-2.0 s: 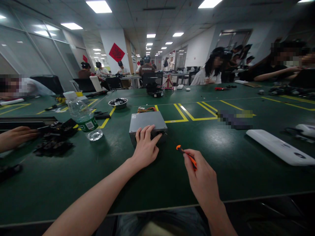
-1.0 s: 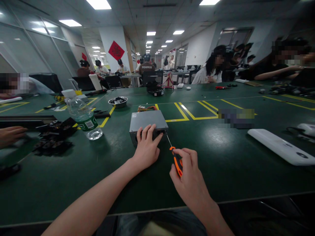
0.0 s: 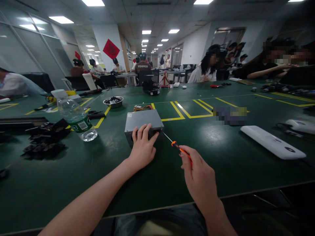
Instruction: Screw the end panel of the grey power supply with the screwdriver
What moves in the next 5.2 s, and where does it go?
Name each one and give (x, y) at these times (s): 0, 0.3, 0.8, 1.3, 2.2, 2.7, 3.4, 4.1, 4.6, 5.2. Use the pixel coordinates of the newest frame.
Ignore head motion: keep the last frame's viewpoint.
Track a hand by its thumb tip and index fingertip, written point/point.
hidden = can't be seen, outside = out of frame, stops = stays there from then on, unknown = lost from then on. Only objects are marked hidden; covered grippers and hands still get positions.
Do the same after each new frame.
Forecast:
orange and black screwdriver: (177, 146) (172, 150) (171, 147) (169, 145) (175, 144) (175, 143) (174, 148) (171, 147) (171, 149) (173, 146)
right hand: (182, 155)/(179, 148) (176, 164)/(170, 151) (175, 161)/(169, 149) (167, 152)/(159, 151) (173, 151)/(169, 148) (173, 149)/(172, 149) (170, 155)/(167, 154) (171, 155)/(166, 156) (169, 155)/(166, 157) (172, 151)/(170, 156)

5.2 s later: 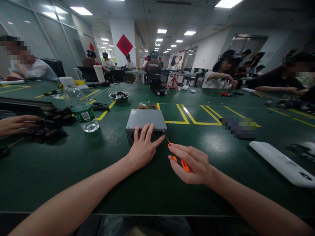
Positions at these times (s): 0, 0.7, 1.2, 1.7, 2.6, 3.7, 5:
orange and black screwdriver: (175, 151) (173, 159) (169, 162) (163, 155) (160, 152) (165, 146) (158, 154)
left hand: (153, 146)/(164, 135) (153, 147)/(163, 136) (148, 138)/(151, 123) stops
right hand: (173, 157)/(170, 162) (174, 164)/(171, 172) (171, 170)/(166, 174) (163, 162)/(158, 163) (160, 159)/(155, 160) (169, 154)/(165, 158) (158, 167)/(149, 166)

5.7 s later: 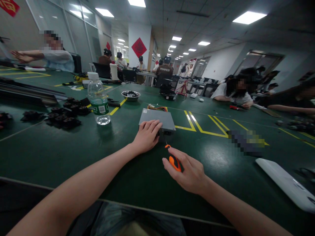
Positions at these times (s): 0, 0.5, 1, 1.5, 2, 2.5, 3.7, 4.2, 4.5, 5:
orange and black screwdriver: (170, 153) (172, 151) (174, 152) (178, 150) (170, 158) stops
left hand: (158, 135)/(163, 124) (159, 134)/(163, 124) (161, 132)/(163, 125) (161, 132)/(163, 125) (161, 132)/(163, 125) (161, 133)/(163, 125) (156, 145)/(161, 135) stops
right hand: (169, 166)/(162, 162) (172, 164)/(168, 160) (174, 161)/(175, 163) (178, 154)/(177, 150) (171, 156)/(169, 160) (165, 151)/(164, 158) (168, 151)/(164, 156) stops

